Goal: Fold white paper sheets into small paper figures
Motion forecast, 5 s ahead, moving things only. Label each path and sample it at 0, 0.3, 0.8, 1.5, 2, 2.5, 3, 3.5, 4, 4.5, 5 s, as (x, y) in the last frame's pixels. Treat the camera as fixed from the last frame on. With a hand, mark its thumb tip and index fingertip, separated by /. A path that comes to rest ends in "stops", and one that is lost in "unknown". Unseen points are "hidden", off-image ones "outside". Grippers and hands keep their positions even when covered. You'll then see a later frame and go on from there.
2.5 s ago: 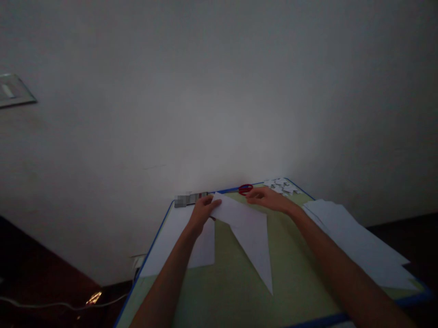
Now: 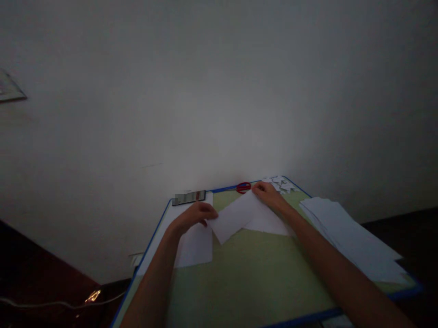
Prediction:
folded white paper: (251, 215) (244, 232) (239, 243) (247, 223) (256, 206) (253, 194) (250, 209) (255, 237) (256, 240) (239, 226) (238, 220)
left hand: (218, 215)/(215, 216) (233, 209)/(233, 216) (232, 210)/(229, 212) (234, 215)/(230, 218) (227, 221)/(224, 222) (215, 191)/(210, 189) (216, 201)/(214, 198) (228, 211)/(227, 208) (229, 210)/(227, 210) (214, 203)/(211, 202) (210, 203)/(208, 203)
right hand: (252, 189)/(251, 192) (238, 199)/(237, 200) (231, 206)/(233, 208) (244, 187)/(244, 189) (260, 174)/(260, 176) (261, 172)/(262, 173) (256, 185)/(255, 182) (232, 209)/(232, 210) (237, 212)/(236, 212) (249, 206)/(249, 208) (260, 202)/(260, 204)

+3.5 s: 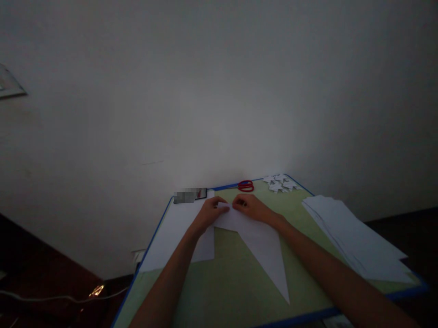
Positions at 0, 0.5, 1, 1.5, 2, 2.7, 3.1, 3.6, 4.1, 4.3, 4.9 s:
folded white paper: (257, 235) (257, 238) (240, 224) (239, 218) (247, 224) (241, 228) (242, 223) (248, 218) (248, 223) (249, 227) (256, 225)
left hand: (229, 209)/(228, 206) (230, 208)/(228, 208) (215, 200)/(212, 200) (211, 201)/(209, 201) (223, 201)/(221, 201) (226, 213)/(229, 214) (222, 218)/(223, 219) (221, 217)/(222, 218) (231, 215)/(230, 212) (233, 220)/(234, 214) (239, 239)/(241, 231)
right hand: (233, 206)/(233, 208) (238, 210)/(237, 210) (250, 204)/(250, 206) (261, 200)/(261, 202) (236, 202)/(233, 200) (232, 209)/(232, 211) (236, 207)/(236, 211) (242, 202)/(242, 205) (239, 207)/(238, 209) (239, 210)/(240, 208) (239, 216)/(240, 216)

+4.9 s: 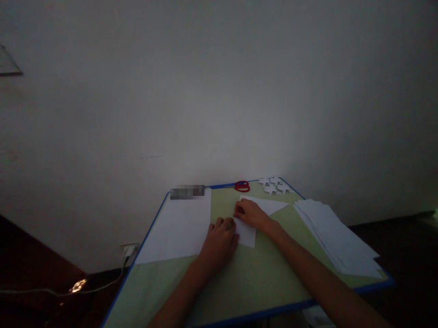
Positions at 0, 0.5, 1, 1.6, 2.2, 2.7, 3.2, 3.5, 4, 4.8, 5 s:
folded white paper: (252, 222) (262, 217) (258, 217) (254, 226) (250, 223) (248, 219) (254, 223) (253, 226) (249, 216) (246, 225) (246, 223)
left hand: (235, 235)/(237, 228) (240, 240)/(239, 231) (241, 242)/(239, 238) (242, 242)/(239, 237) (242, 242)/(239, 238) (240, 241)/(239, 237) (227, 232)/(234, 228) (238, 223)/(240, 216) (257, 235)/(250, 227) (275, 269)/(265, 248) (274, 269)/(264, 247)
right hand: (235, 214)/(236, 213) (228, 208)/(236, 205) (225, 203)/(229, 197) (227, 193)/(230, 189) (226, 183)/(231, 181) (226, 179)/(230, 178) (250, 211)/(243, 206) (256, 218)/(257, 212) (256, 208)/(255, 208) (248, 200)/(255, 199) (252, 192)/(259, 192)

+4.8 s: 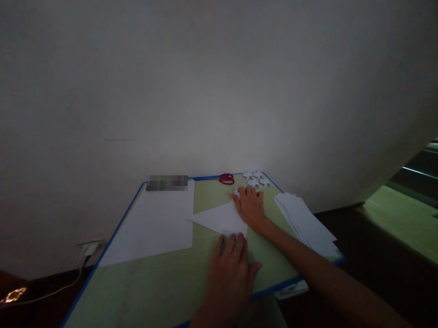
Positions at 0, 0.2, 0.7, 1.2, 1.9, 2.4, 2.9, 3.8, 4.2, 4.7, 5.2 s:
right hand: (232, 194)/(238, 193) (236, 186)/(243, 186) (238, 176)/(243, 177) (245, 218)/(247, 219) (248, 220)/(249, 223) (249, 221)/(250, 224) (249, 220)/(249, 225) (250, 215)/(249, 219) (250, 214)/(249, 217) (255, 206)/(251, 207) (246, 196)/(248, 191)

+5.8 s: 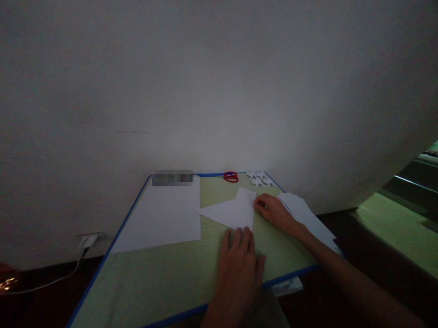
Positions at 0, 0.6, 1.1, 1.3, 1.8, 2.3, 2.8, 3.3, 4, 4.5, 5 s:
folded white paper: (236, 211) (235, 211) (235, 211) (235, 210) (235, 210) (234, 210) (241, 210) stops
left hand: (263, 254)/(254, 234) (263, 253)/(254, 234) (262, 253)/(254, 233) (262, 253)/(254, 233) (262, 253)/(254, 233) (262, 254)/(253, 234) (240, 238)/(235, 227) (240, 245)/(242, 233) (232, 231)/(226, 212) (226, 218)/(222, 205) (219, 208)/(217, 200)
right hand: (255, 205)/(254, 205) (249, 221)/(254, 200) (252, 202)/(258, 186) (253, 197)/(260, 182) (254, 192)/(261, 177) (256, 189)/(259, 179) (266, 225)/(258, 218) (253, 239)/(245, 231) (250, 253)/(239, 244) stops

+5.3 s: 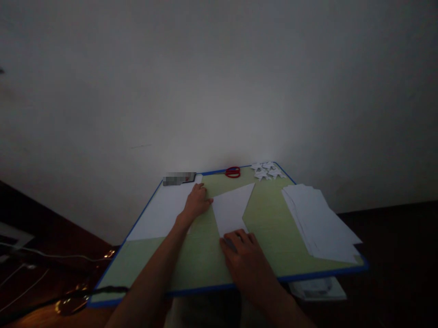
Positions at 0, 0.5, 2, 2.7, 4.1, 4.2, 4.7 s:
folded white paper: (231, 209) (231, 208) (229, 217) (216, 191) (241, 217) stops
left hand: (210, 200)/(208, 194) (209, 197)/(207, 189) (215, 195)/(214, 183) (209, 186)/(215, 181) (222, 237)/(222, 213) (222, 236)/(222, 213) (221, 228)/(223, 212)
right hand: (228, 251)/(221, 244) (227, 252)/(220, 243) (224, 195)/(223, 191) (222, 196)/(215, 195) (231, 255)/(220, 242) (231, 256)/(220, 242) (229, 256)/(222, 245)

